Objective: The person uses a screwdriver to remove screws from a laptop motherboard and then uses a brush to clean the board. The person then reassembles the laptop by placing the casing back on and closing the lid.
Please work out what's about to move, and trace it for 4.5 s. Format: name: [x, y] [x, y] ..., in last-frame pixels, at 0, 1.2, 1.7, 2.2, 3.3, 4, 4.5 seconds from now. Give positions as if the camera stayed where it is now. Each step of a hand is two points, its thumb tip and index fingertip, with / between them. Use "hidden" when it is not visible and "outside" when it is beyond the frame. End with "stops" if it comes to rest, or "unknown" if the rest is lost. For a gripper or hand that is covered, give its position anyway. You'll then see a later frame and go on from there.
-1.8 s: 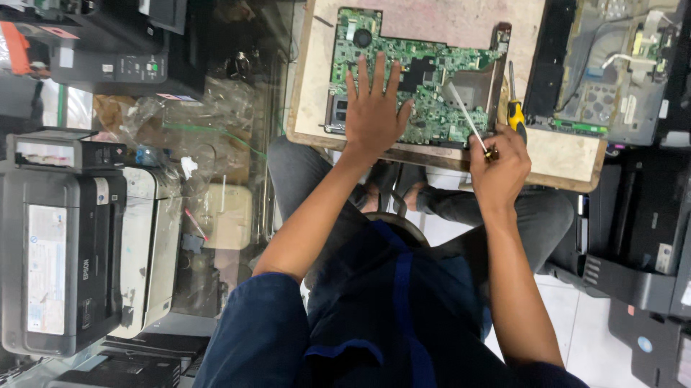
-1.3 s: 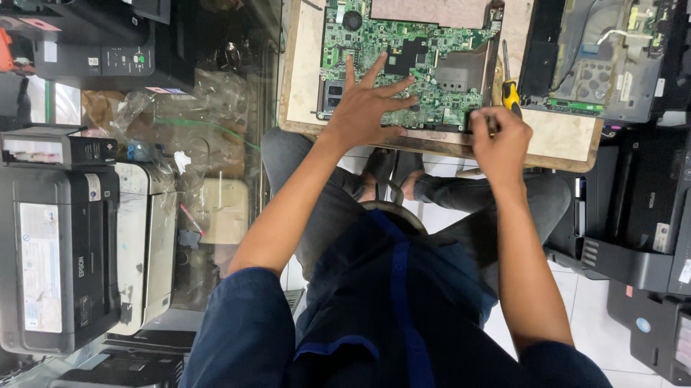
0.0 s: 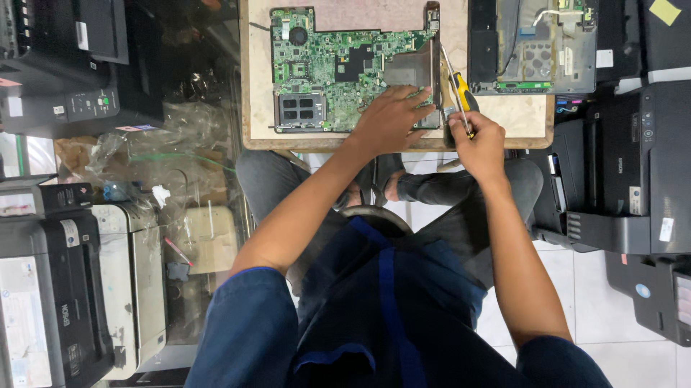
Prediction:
grey laptop casing: [532, 45] [532, 45] [532, 45] [539, 19] outside [448, 13] [335, 24]
long thin screwdriver with slim yellow handle: [460, 106] [463, 101] [464, 100] [624, 71] [671, 72] [599, 34] [499, 55]
left hand: [424, 135]/[434, 108] [431, 139]/[438, 118] [433, 140]/[437, 120] [484, 81]/[488, 56] [514, 13]/outside [393, 44]/[389, 35] [323, 91]/[308, 89]
right hand: [453, 121]/[451, 116] [452, 129]/[450, 122] [453, 129]/[451, 123] [566, 96]/[561, 120] [598, 76]/[618, 94] [549, 44]/[580, 59] [475, 59]/[493, 64]

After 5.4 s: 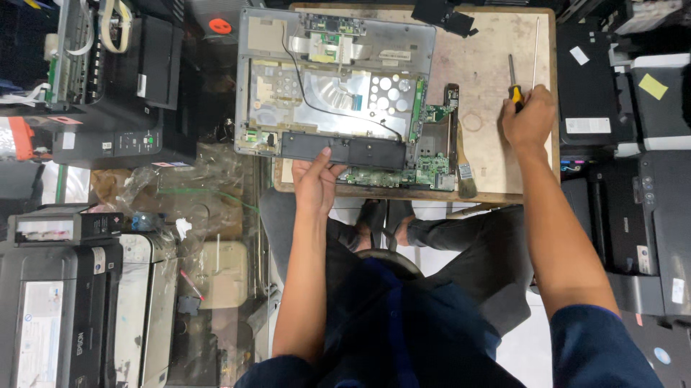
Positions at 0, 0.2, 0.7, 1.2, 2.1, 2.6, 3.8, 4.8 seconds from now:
grey laptop casing: [335, 89] [352, 103] [378, 109] [363, 114] [355, 107] [330, 73] [376, 64] [517, 70]
long thin screwdriver with slim yellow handle: [536, 65] [535, 53] [548, 65] [494, 138] [482, 119] [483, 123] [482, 126] [668, 82]
screwdriver with thick yellow and black handle: [515, 92] [517, 79] [514, 79] [514, 79] [514, 79] [514, 79] [514, 79] [659, 89]
wooden-handled paintbrush: [463, 164] [463, 164] [463, 164] [463, 164] [477, 134] [474, 136] [473, 141] [491, 159]
left hand: [327, 156]/[319, 151] [343, 162]/[326, 170] [366, 164]/[358, 157] [352, 166]/[345, 158] [341, 156]/[328, 167] [327, 116]/[316, 118] [378, 94]/[354, 112] [480, 72]/[471, 65]
right hand: [508, 102]/[527, 101] [511, 87]/[530, 84] [534, 72]/[538, 81] [481, 146]/[480, 155] [483, 143]/[488, 138] [482, 146]/[486, 142] [478, 151]/[486, 147] [631, 119]/[622, 127]

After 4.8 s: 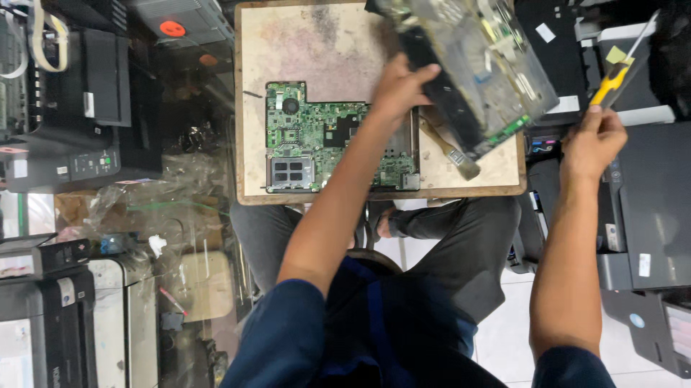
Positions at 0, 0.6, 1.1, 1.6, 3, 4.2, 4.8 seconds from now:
long thin screwdriver with slim yellow handle: [626, 65] [502, 85] [494, 116] [486, 149] [564, 187] [379, 106] [379, 106]
screwdriver with thick yellow and black handle: [618, 73] [481, 77] [476, 83] [449, 77] stops
wooden-handled paintbrush: [451, 152] [451, 152] [451, 152] [451, 152] [546, 165] [316, 119] [403, 112]
left hand: [435, 69]/[427, 61] [442, 81]/[413, 46] [379, 149]/[373, 119] [393, 151]/[379, 118] [466, 115]/[492, 91] [317, 99]/[331, 97] [373, 113]/[365, 78]
right hand: [593, 104]/[584, 113] [481, 102]/[496, 92] [471, 98]/[494, 83] [482, 142]/[499, 142] [548, 207]/[557, 207] [447, 92]/[451, 83] [403, 109]/[406, 122]

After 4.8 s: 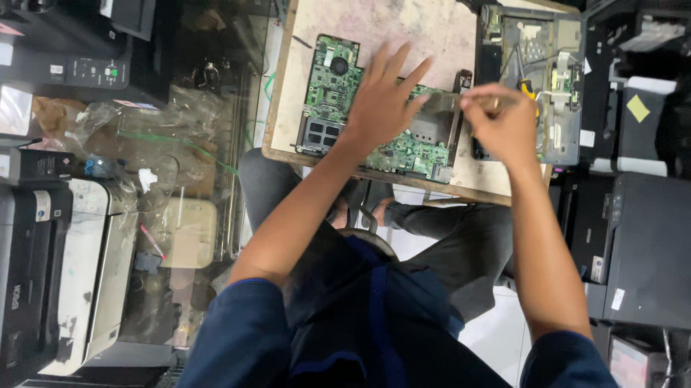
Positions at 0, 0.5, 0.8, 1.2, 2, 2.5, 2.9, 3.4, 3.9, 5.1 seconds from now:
wooden-handled paintbrush: [473, 103] [466, 109] [478, 87] [466, 91] [487, 74] [488, 81] [510, 56] [496, 101] [497, 91] [456, 128]
left hand: [431, 98]/[433, 60] [394, 117]/[399, 89] [394, 118]/[403, 92] stops
right hand: [465, 101]/[465, 115] [460, 110]/[454, 112] [468, 85]/[464, 92] [473, 88]/[468, 89] [488, 63]/[486, 83] [488, 64]/[488, 82] [508, 54]/[507, 61] [459, 83]/[473, 94] [461, 78]/[475, 86] [452, 110]/[454, 127]

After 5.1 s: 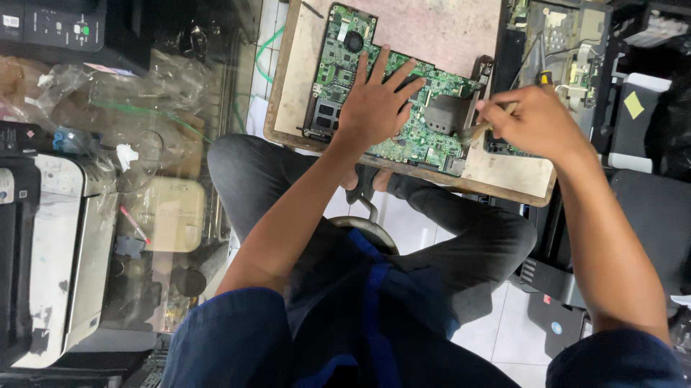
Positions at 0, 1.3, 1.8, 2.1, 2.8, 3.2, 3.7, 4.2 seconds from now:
wooden-handled paintbrush: [488, 123] [434, 117] [411, 140] [430, 75] [383, 46] [366, 21] [362, 42] outside
left hand: [411, 105]/[425, 78] [391, 85]/[398, 63] [369, 84]/[382, 67] [354, 74]/[370, 59] [322, 48]/[317, 10] [317, 49]/[324, 18] [317, 47]/[325, 20] [336, 59]/[330, 29]
right hand: [483, 102]/[481, 120] [442, 106]/[435, 128] [399, 131]/[411, 145] [428, 64]/[428, 86] [396, 25]/[392, 46] [376, 16]/[369, 45] [376, 23]/[372, 47] outside

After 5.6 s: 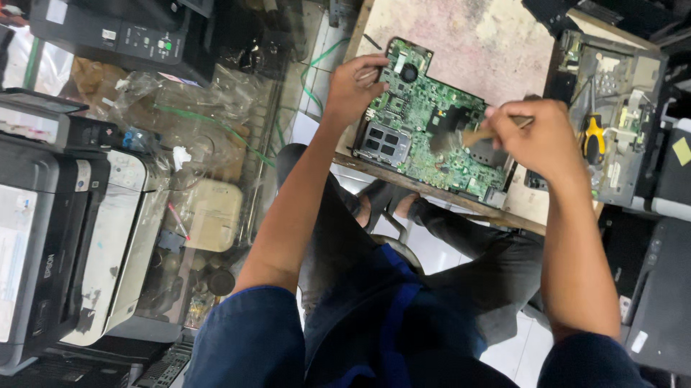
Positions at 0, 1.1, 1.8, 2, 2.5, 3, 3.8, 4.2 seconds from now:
wooden-handled paintbrush: [478, 135] [470, 175] [502, 159] [487, 177] [532, 142] [513, 139] [554, 138] [584, 116]
left hand: [388, 85]/[389, 62] [385, 84]/[390, 68] [418, 115]/[436, 87] [447, 134]/[459, 106] [447, 136]/[459, 106] stops
right hand: [488, 111]/[480, 125] [493, 169]/[479, 176] [520, 143]/[511, 162] [498, 150]/[501, 173] [555, 117]/[543, 141] [547, 121]/[527, 136] [583, 117]/[568, 140] [600, 99]/[595, 126]

